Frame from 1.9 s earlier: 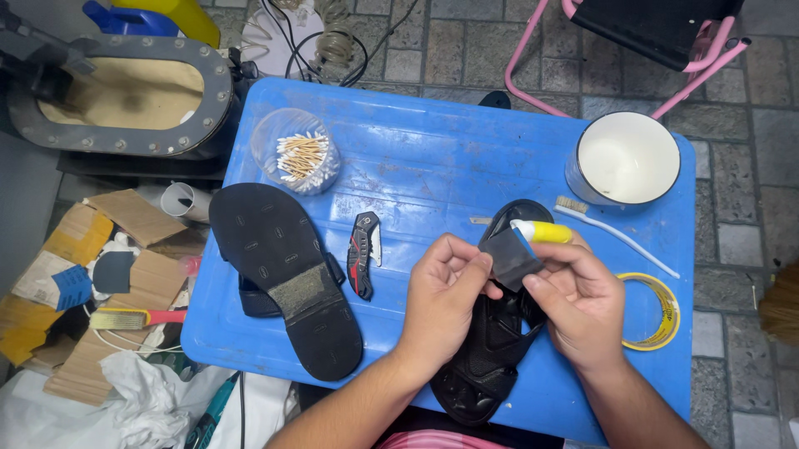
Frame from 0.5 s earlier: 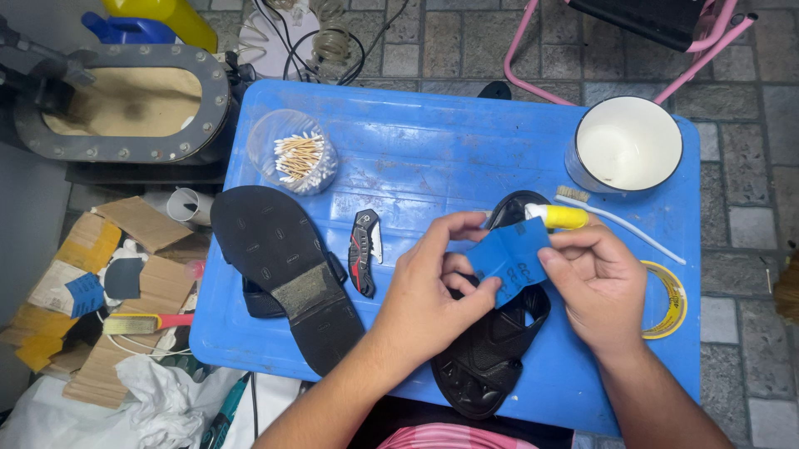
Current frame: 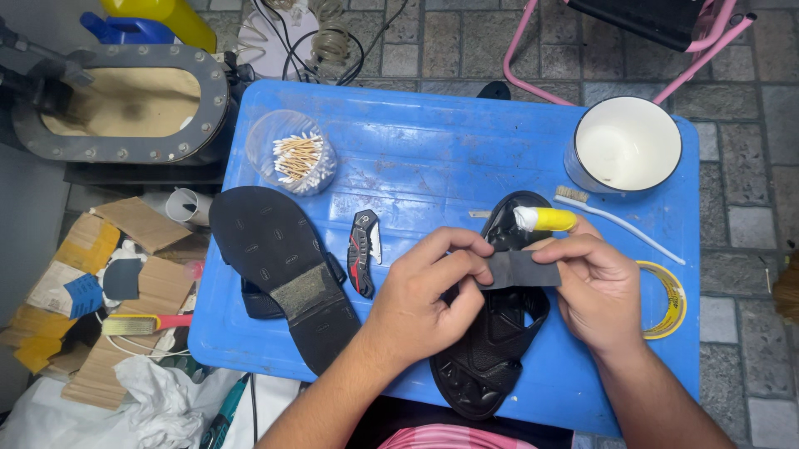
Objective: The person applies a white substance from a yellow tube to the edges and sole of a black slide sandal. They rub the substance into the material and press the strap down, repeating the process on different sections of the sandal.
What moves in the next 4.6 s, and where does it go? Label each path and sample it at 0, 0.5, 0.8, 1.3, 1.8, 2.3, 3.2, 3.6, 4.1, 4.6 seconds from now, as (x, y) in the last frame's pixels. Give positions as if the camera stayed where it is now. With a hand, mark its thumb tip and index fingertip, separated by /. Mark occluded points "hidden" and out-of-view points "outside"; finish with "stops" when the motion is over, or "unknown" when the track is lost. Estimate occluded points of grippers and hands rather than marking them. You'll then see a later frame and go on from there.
black slide sandal: (494, 318) (494, 318) (494, 318) (494, 318) (494, 318) (494, 318) (480, 280) (482, 274) (472, 262) (464, 254)
small gray and blue sandpaper piece: (519, 269) (513, 263) (511, 263) (516, 250) (513, 263) (516, 245) (527, 249) (519, 239) (525, 237) (519, 223)
left hand: (474, 281)/(477, 275) (501, 282)/(488, 256) (510, 285)/(496, 246) (509, 278)/(502, 250) (505, 268)/(506, 253) (514, 282)/(487, 262) (458, 268)/(457, 232) (489, 333)/(467, 232) (441, 314)/(476, 228) (438, 290)/(467, 221)
right hand: (546, 261)/(541, 256) (535, 271)/(544, 245) (532, 276)/(535, 248) (526, 276)/(523, 254) (525, 271)/(526, 256) (539, 261)/(544, 247) (528, 265)/(538, 251) (529, 259)/(526, 240) (526, 252)/(522, 234) (515, 245)/(506, 217)

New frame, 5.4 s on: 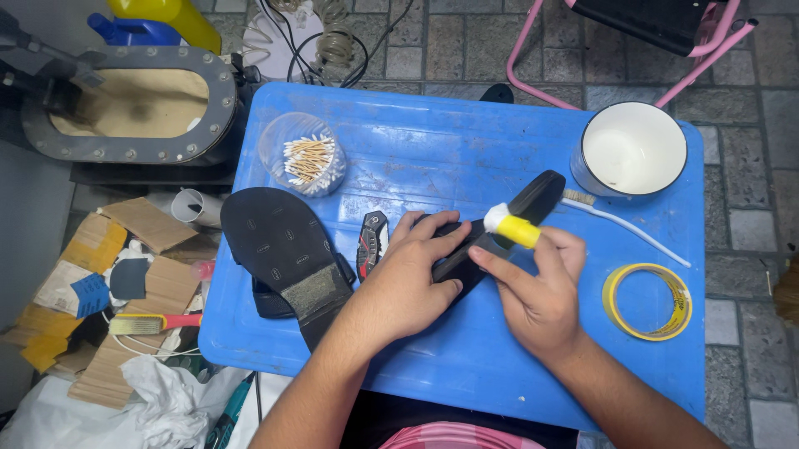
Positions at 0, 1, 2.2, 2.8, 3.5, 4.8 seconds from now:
black slide sandal: (464, 256) (470, 257) (489, 258) (484, 263) (488, 262) (478, 303)
small gray and blue sandpaper piece: (492, 247) (487, 247) (519, 253) (511, 257) (557, 218) hidden
left hand: (457, 290)/(468, 223) (465, 291)/(464, 229) (465, 302)/(483, 236) (463, 304)/(481, 239) (457, 305)/(476, 243) (451, 359)/(455, 280)
right hand: (499, 265)/(480, 244) (493, 265)/(476, 248) (523, 264)/(509, 246) (529, 269)/(507, 246) (553, 267)/(525, 237) (521, 300)/(520, 274)

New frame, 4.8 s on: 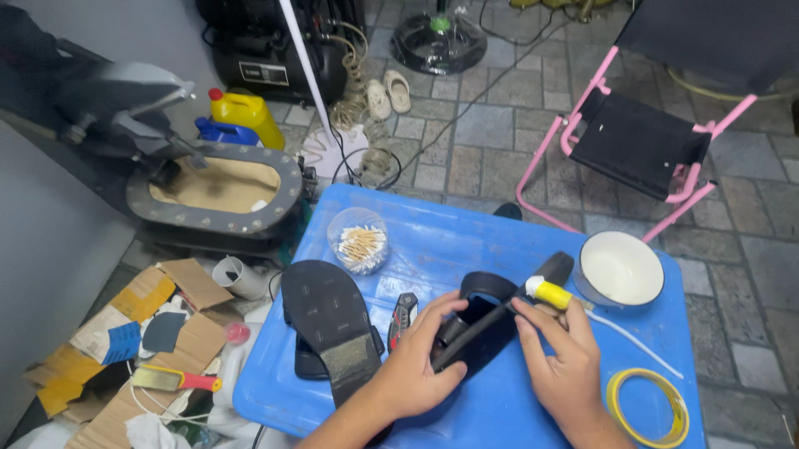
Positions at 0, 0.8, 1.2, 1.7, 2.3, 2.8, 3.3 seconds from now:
black slide sandal: (484, 324) (482, 313) (497, 291) (493, 300) (505, 289) stops
left hand: (461, 372)/(467, 303) (457, 364)/(463, 302) (461, 359)/(467, 302) (465, 357)/(475, 293) (493, 348)/(487, 293) (490, 343)/(483, 295) (492, 340)/(485, 296)
right hand: (520, 326)/(518, 303) (496, 325)/(495, 301) (490, 329)/(489, 307) (507, 315)/(505, 291) (527, 329)/(513, 305) (508, 326)/(509, 303) (512, 321)/(511, 298)

